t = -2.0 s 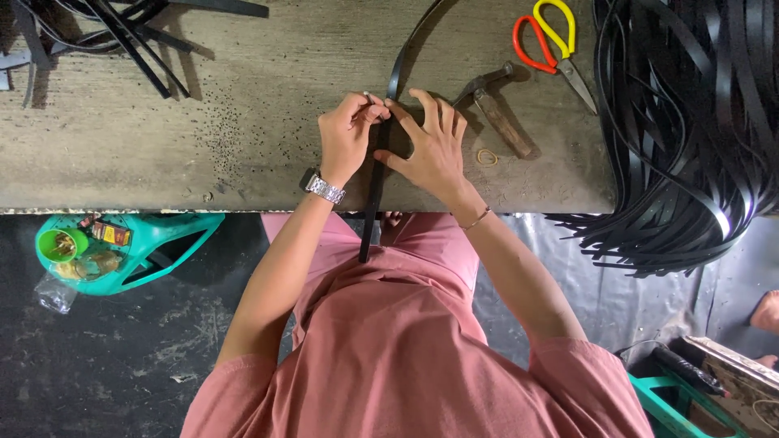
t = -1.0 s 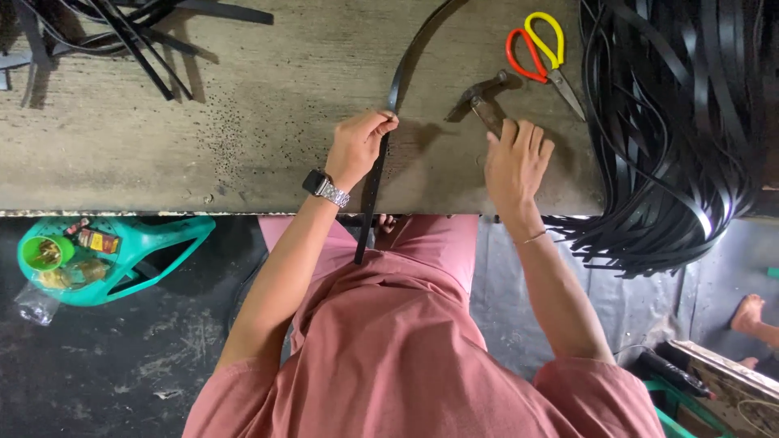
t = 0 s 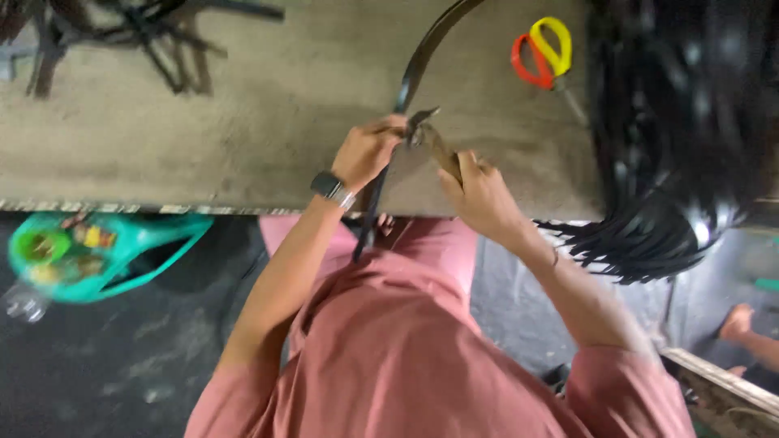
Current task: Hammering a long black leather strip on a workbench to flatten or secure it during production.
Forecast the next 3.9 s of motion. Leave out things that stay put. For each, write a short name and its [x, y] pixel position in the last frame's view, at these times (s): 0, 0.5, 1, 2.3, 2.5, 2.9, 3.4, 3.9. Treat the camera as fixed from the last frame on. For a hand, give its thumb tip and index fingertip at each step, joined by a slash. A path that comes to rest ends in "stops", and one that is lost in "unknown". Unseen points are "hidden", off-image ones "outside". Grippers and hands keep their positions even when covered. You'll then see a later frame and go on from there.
wooden-handled hammer: [438, 146] [476, 145] [451, 134] [503, 112] [495, 115] stops
long black leather strip: [398, 119] [402, 118] [406, 119] [407, 118] [408, 116] [408, 112] [400, 116] [398, 102]
small metal hole punch: [407, 121] [408, 123] [409, 124] [408, 124] [409, 121] [407, 122] [370, 123] [352, 132]
left hand: [404, 128]/[404, 138] [406, 126]/[408, 129] [407, 128]/[407, 128] [409, 123]/[417, 111] [399, 117]/[410, 104] [410, 121]/[404, 124] [370, 112]/[368, 126] [356, 135]/[363, 140]
right hand: [444, 166]/[466, 169] [470, 171]/[479, 187] [445, 162]/[459, 172] [494, 132]/[511, 139] [491, 137]/[507, 118] [393, 144]/[404, 112] [389, 141]/[397, 103] [397, 105]/[411, 78]

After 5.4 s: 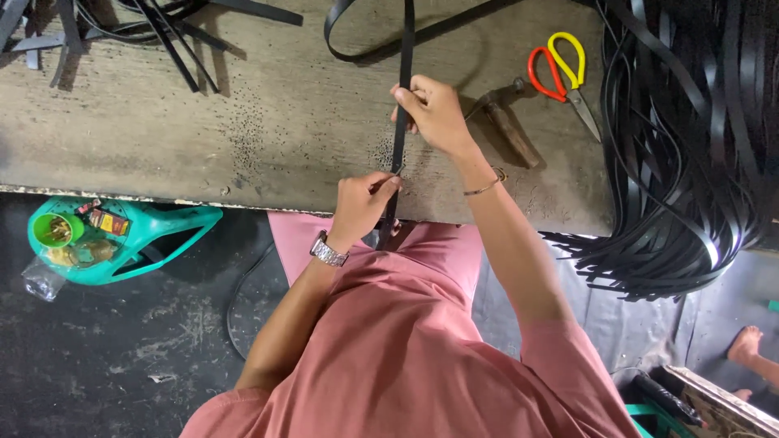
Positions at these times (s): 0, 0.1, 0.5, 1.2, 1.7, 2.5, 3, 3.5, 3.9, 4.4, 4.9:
wooden-handled hammer: [505, 123] [505, 123] [505, 123] [505, 123] [505, 123] [505, 123] [503, 120] [483, 144] [431, 163] [459, 156] [478, 149]
long black leather strip: [404, 100] [406, 102] [408, 104] [407, 117] [408, 113] [408, 112] [409, 119] stops
small metal hole punch: [397, 176] [398, 182] [409, 188] [380, 141] [394, 132] [400, 133] [411, 143] [410, 143] [411, 145] [412, 147] [392, 126]
left hand: [399, 178]/[400, 183] [402, 180]/[402, 186] [407, 192]/[401, 192] [388, 147]/[389, 146] [392, 127]/[395, 128] [402, 137]/[402, 138] [410, 147]/[410, 148] [408, 150]/[408, 150] [407, 160]/[409, 155] [413, 155]/[413, 154] [397, 130]/[405, 134]
right hand: [396, 90]/[398, 101] [399, 95]/[412, 111] [399, 113]/[412, 111] [388, 184]/[403, 126] [389, 180]/[403, 122] [390, 180]/[403, 124] [486, 134]/[506, 113] [467, 163]/[484, 161] [430, 188]/[450, 184] [454, 178]/[468, 172] [472, 166]/[478, 175]

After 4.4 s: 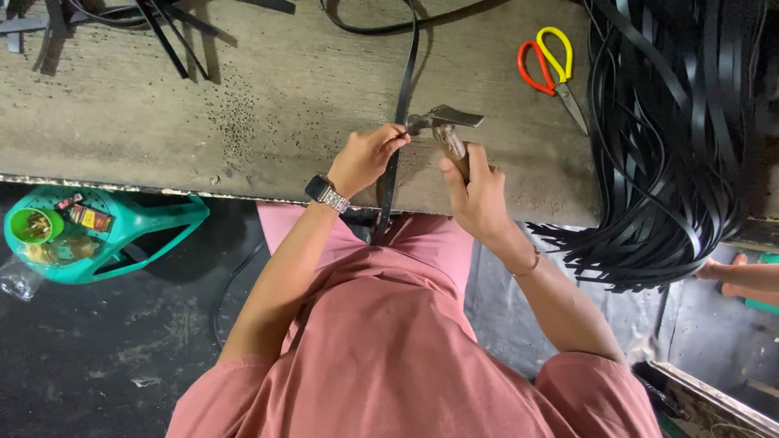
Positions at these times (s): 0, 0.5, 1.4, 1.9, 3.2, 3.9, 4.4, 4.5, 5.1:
wooden-handled hammer: [450, 144] [469, 138] [459, 140] [456, 140] [438, 133] [462, 144] [446, 136] [506, 131] [570, 145]
small metal hole punch: [403, 134] [383, 112] [395, 122] [397, 121] [409, 129] stops
left hand: [404, 143]/[404, 141] [389, 116]/[396, 121] [397, 130]/[400, 130] [400, 129]/[400, 130] [405, 134]/[402, 138] [410, 135]/[409, 136] stops
right hand: [446, 164]/[459, 159] [463, 154]/[469, 164] [455, 154]/[460, 165] [451, 157]/[458, 166] [435, 154]/[450, 141] [444, 160]/[457, 151] [439, 160]/[457, 157] [467, 159]/[486, 156] [536, 162]/[530, 163]

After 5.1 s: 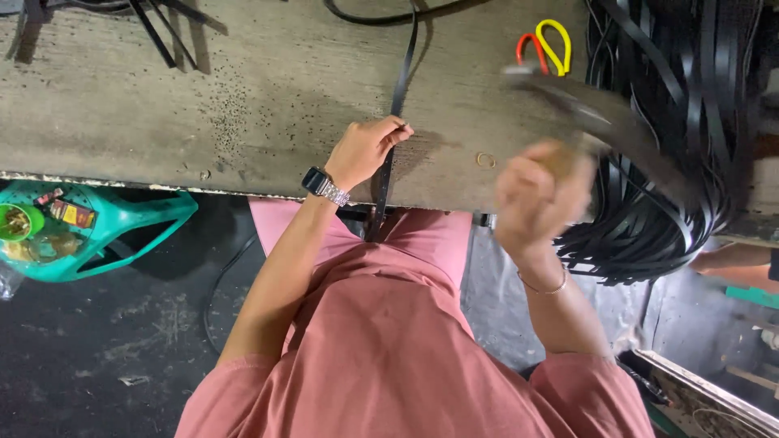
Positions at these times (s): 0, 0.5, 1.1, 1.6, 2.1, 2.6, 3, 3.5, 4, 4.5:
wooden-handled hammer: [572, 146] [508, 114] [507, 123] [507, 123] [507, 123] [507, 123] [507, 123] [507, 123] [488, 138] [545, 147]
small metal hole punch: [404, 128] [402, 129] [402, 128] [370, 96] [381, 112] [382, 112] [384, 113] [396, 125] stops
left hand: [408, 139]/[403, 134] [404, 136]/[406, 124] [403, 129]/[400, 135] [374, 88]/[382, 98] [385, 107]/[390, 115] [391, 108]/[394, 118] [395, 110]/[396, 121] [405, 124]/[399, 132] [401, 129]/[397, 135] [398, 129]/[397, 134]
right hand: [537, 162]/[531, 163] [492, 131]/[512, 135] [390, 153]/[401, 123] [380, 161]/[395, 118] [383, 164]/[395, 122] [384, 164]/[396, 122] [384, 163]/[397, 123] [481, 133]/[507, 112] [470, 159]/[492, 162] [473, 161]/[491, 165]

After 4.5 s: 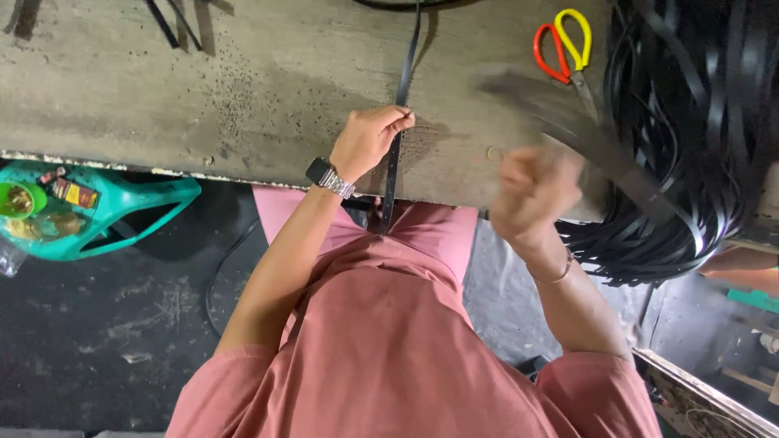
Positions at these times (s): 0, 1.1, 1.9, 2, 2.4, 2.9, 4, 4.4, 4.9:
wooden-handled hammer: [560, 144] [508, 102] [508, 102] [508, 102] [508, 102] [508, 102] [452, 110] [449, 114] [514, 88]
long black leather strip: [402, 97] [407, 89] [404, 81] [406, 82] [405, 82] [406, 78] [403, 84] stops
small metal hole punch: [408, 114] [409, 111] [396, 85] [396, 85] [397, 85] [401, 88] [407, 101] [406, 103] [410, 94]
left hand: [408, 119]/[406, 124] [415, 119]/[413, 118] [403, 79]/[400, 85] [400, 78]/[400, 83] [401, 78]/[402, 83] [402, 85]/[408, 93] [411, 107]/[408, 109] [409, 106]/[408, 107] [388, 91]/[407, 74]
right hand: [484, 156]/[503, 160] [401, 140]/[409, 100] [385, 144]/[406, 94] [385, 148]/[406, 96] [385, 146]/[410, 104] [385, 145]/[409, 100] [449, 133]/[466, 138] [477, 143]/[483, 160] [504, 105]/[523, 98]

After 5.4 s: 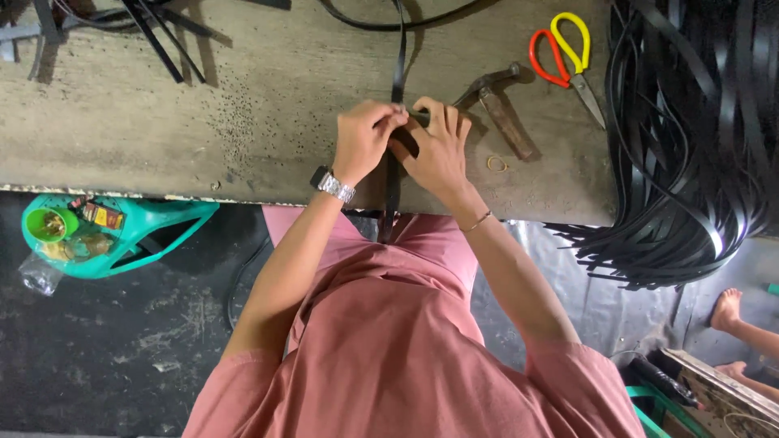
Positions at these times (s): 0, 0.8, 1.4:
long black leather strip: [397, 97] [395, 104] [417, 107]
small metal hole punch: [400, 112] [356, 97] [356, 97]
left hand: [400, 108]/[399, 113] [385, 121]/[382, 126] [398, 113]/[409, 109]
right hand: [391, 142]/[404, 123] [416, 128]/[403, 119] [416, 156]/[409, 162]

